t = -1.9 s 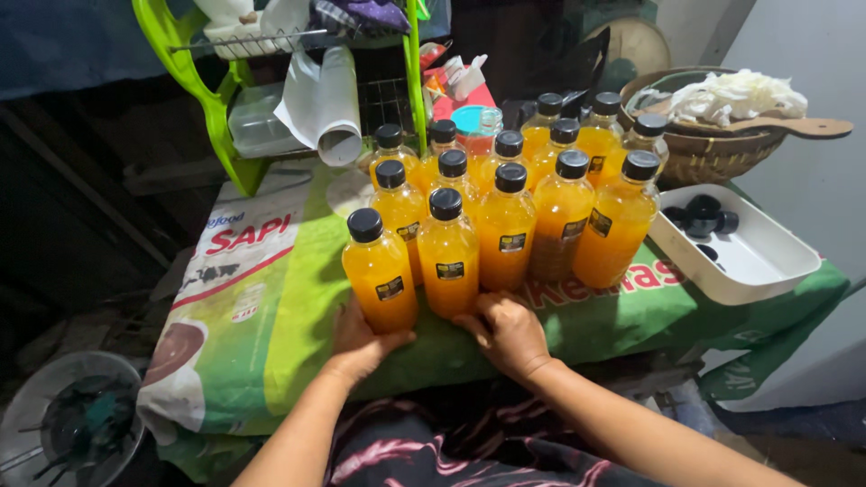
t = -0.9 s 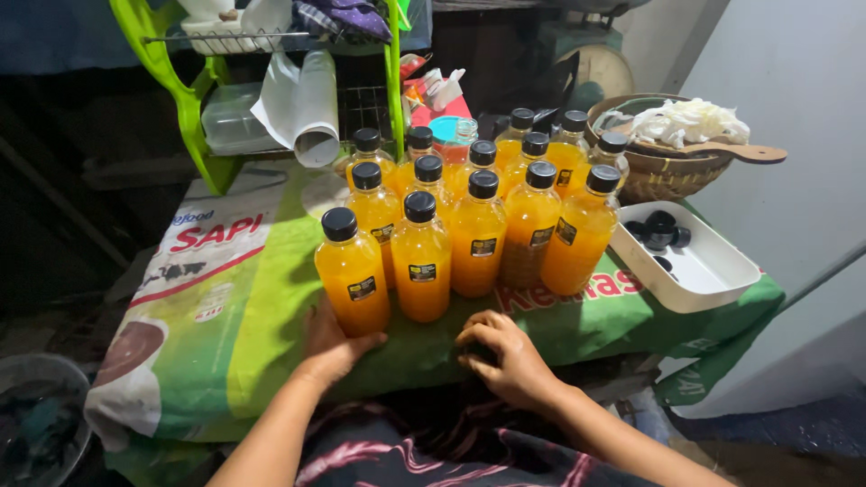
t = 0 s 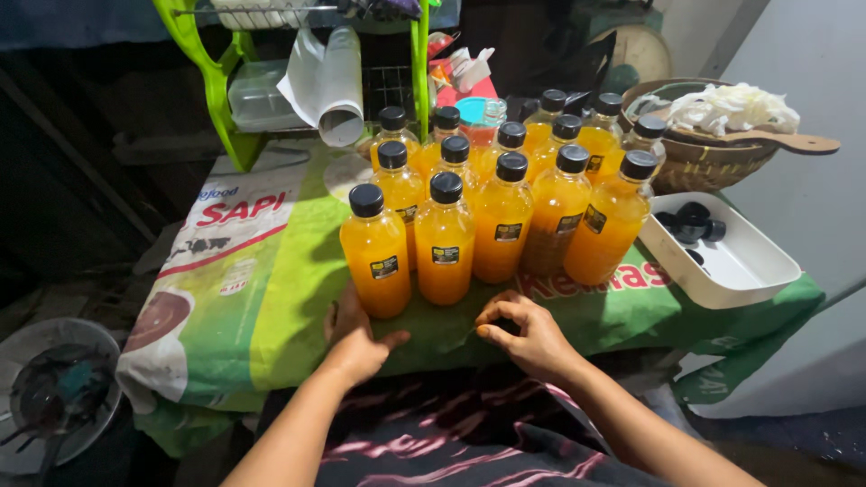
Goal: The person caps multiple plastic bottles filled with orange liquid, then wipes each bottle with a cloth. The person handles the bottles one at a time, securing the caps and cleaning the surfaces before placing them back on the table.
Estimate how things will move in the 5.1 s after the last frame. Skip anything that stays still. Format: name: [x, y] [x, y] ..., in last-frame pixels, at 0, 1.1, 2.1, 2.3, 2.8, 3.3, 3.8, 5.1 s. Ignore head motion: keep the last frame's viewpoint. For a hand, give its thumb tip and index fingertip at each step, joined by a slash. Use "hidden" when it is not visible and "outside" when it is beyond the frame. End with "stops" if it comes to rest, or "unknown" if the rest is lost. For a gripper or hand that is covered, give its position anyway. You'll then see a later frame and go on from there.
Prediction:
left hand: [407, 336]/[365, 275] [410, 333]/[367, 273] [408, 333]/[368, 275] [413, 325]/[355, 266] [464, 210]/[439, 140] [464, 217]/[449, 157] [465, 224]/[451, 157] [648, 51]/[599, 34]
right hand: [483, 333]/[484, 324] [483, 325]/[484, 315] [484, 326]/[487, 316] [483, 319]/[480, 309] [482, 188]/[499, 141] [480, 201]/[500, 143] [489, 219]/[502, 149] [755, 27]/[754, 9]

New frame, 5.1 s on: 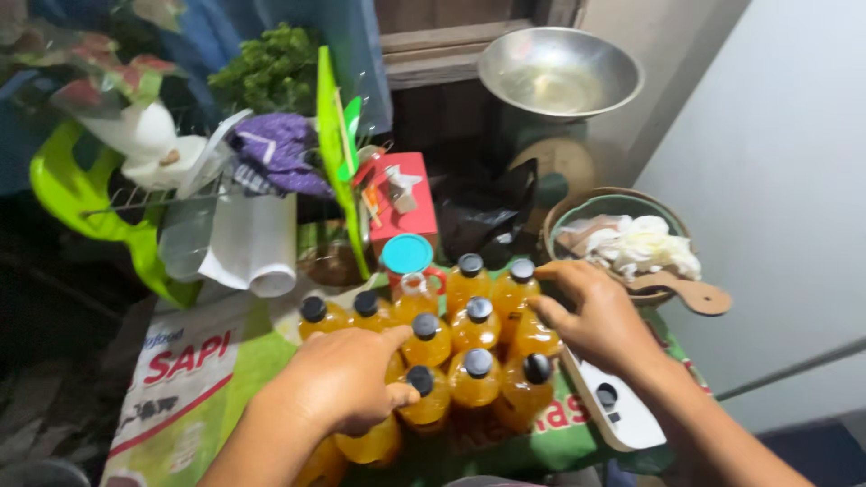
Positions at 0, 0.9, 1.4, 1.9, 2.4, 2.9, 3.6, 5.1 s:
dark blue plaid cloth: [254, 177] [254, 177] [194, 192] [214, 201] [199, 186] [178, 177] [218, 227] [466, 395]
left hand: [412, 401]/[402, 333] [334, 284]/[333, 283] [211, 210]/[207, 206] [225, 201]/[228, 208] [214, 202]/[220, 196] [195, 186]/[194, 180] [197, 225]/[234, 212] [485, 386]/[463, 339]
right hand: [534, 303]/[541, 272] [503, 333]/[509, 315] [457, 317]/[463, 299] [228, 219]/[227, 198] [226, 193]/[207, 182] [245, 188]/[221, 159] [243, 210]/[235, 160] [488, 323]/[470, 315]

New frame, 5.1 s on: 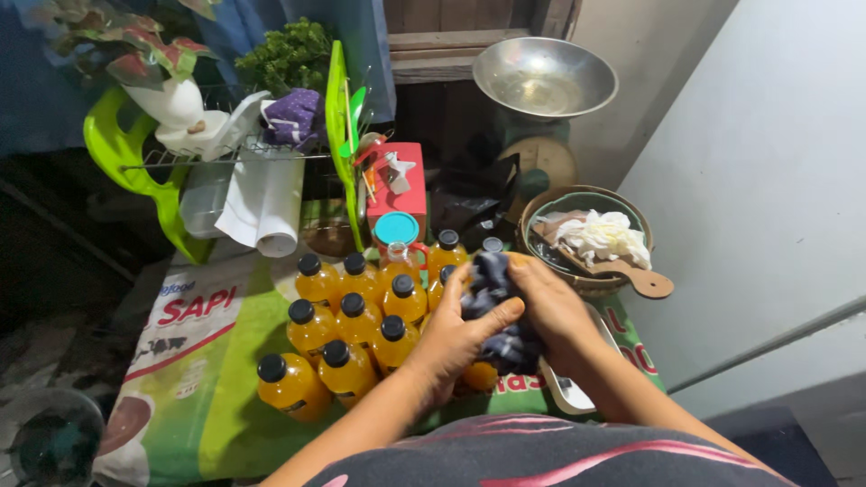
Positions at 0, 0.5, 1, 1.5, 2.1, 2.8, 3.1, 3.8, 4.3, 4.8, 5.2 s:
clear plastic bottle of orange liquid: [399, 269] [399, 269] [399, 269] [399, 269] [402, 271] [438, 213] [501, 220] [577, 220] [549, 231] [536, 251] [524, 259]
dark blue plaid cloth: [499, 311] [300, 257] [227, 358] hidden hidden hidden [239, 381] stops
left hand: [514, 309]/[494, 276] [311, 260]/[298, 238] [233, 355]/[216, 339] [356, 236]/[353, 221] [413, 252]/[414, 243] [451, 172]/[452, 155] [530, 165]/[530, 138] [637, 252]/[588, 154] [595, 266]/[553, 209] [580, 285]/[535, 227] [570, 295]/[557, 261]
right hand: [518, 264]/[499, 261] [408, 256]/[388, 261] [351, 274]/[345, 278] [381, 269]/[380, 268] [446, 278]/[441, 277] [500, 244]/[491, 240] [553, 207]/[502, 240] [597, 220]/[557, 229] [564, 322]/[562, 331] [558, 357]/[562, 343] [566, 343]/[574, 323]

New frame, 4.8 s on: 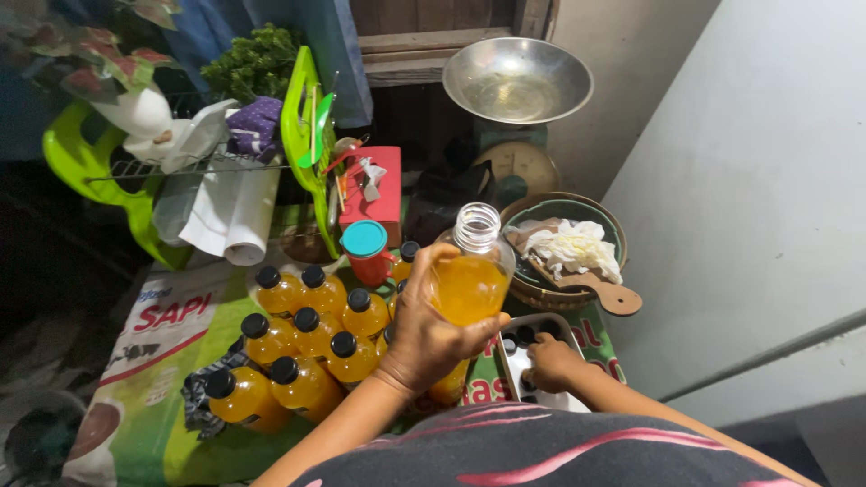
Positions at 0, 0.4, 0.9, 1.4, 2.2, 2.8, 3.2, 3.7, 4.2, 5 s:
clear plastic bottle of orange liquid: [468, 279] [457, 289] [483, 299] [386, 271] [357, 295] [368, 281] [361, 265] [408, 258] [504, 402] [494, 397]
black bottle cap: hidden [537, 351] [547, 217] [400, 218] [354, 247] [376, 236] [373, 220] [443, 213] [513, 366] [494, 358]
left hand: [505, 320]/[463, 256] [497, 330]/[481, 293] [520, 339]/[476, 274] [436, 302]/[393, 245] [411, 326]/[373, 261] [414, 314]/[381, 255] [418, 293]/[377, 232] [484, 296]/[446, 207] [529, 424]/[503, 346] [496, 388]/[484, 350]
right hand: [527, 375]/[535, 360] [535, 362]/[544, 340] [565, 197]/[526, 196] [386, 184]/[379, 203] [347, 270]/[328, 233] [358, 258]/[360, 226] [358, 245]/[357, 216] [419, 251]/[419, 212] [502, 389]/[497, 358] [487, 374]/[492, 351]

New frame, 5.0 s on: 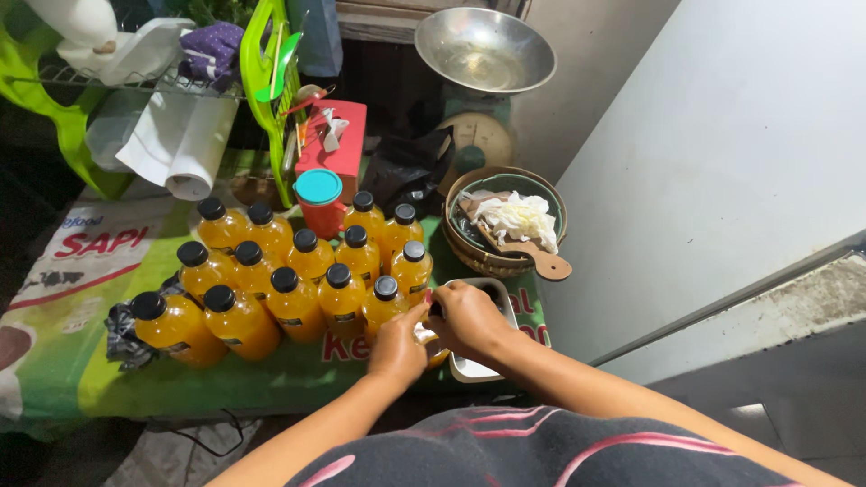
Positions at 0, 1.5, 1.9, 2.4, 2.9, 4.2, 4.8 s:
black bottle cap: [436, 310] [433, 315] [433, 313] [429, 325] [429, 322] hidden [459, 288]
left hand: [435, 341]/[428, 306] [440, 340]/[425, 303] [441, 342]/[426, 319] [442, 344]/[423, 312] [443, 347]/[420, 310] [437, 346]/[423, 311] [449, 353]/[417, 291]
right hand: [427, 324]/[435, 304] [435, 324]/[424, 309] [419, 318]/[436, 302] [434, 333]/[423, 321] [426, 334]/[428, 312] [426, 336]/[424, 316] [440, 305]/[444, 279]

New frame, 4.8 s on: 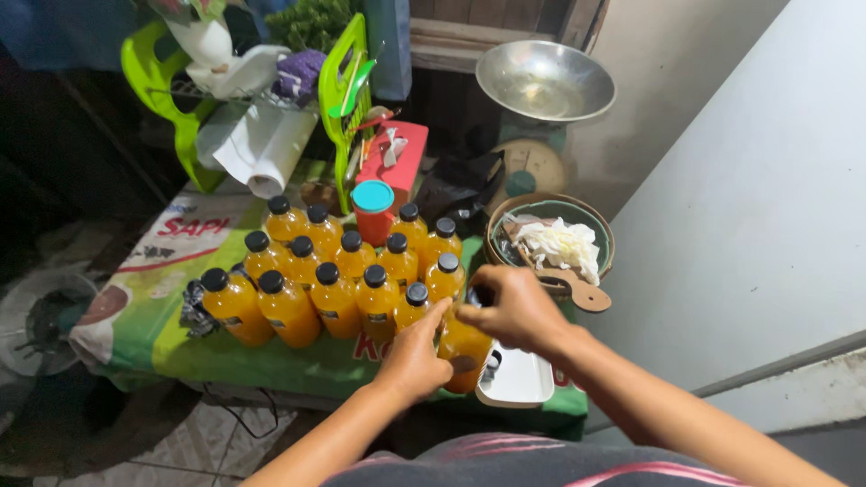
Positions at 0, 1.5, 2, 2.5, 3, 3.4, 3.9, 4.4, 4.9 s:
clear plastic bottle of orange liquid: [464, 346] [311, 165] [312, 191] [315, 209] [317, 211] [312, 200] [315, 191] stops
black bottle cap: [480, 295] [315, 123] [315, 156] [316, 176] [314, 175] [311, 173] stops
left hand: [468, 361]/[446, 299] [306, 153]/[307, 131] [306, 177]/[307, 164] [308, 182]/[316, 179] [316, 187]/[320, 176] [304, 178]/[303, 158] [336, 210]/[338, 196] [379, 296]/[378, 273] [342, 288]/[333, 264]
right hand: [463, 311]/[471, 289] [297, 132]/[312, 118] [304, 168]/[311, 151] [308, 184]/[312, 171] [307, 181]/[307, 162] [313, 166]/[305, 148] [377, 198]/[371, 187] [402, 278]/[404, 264] [365, 298]/[364, 280]

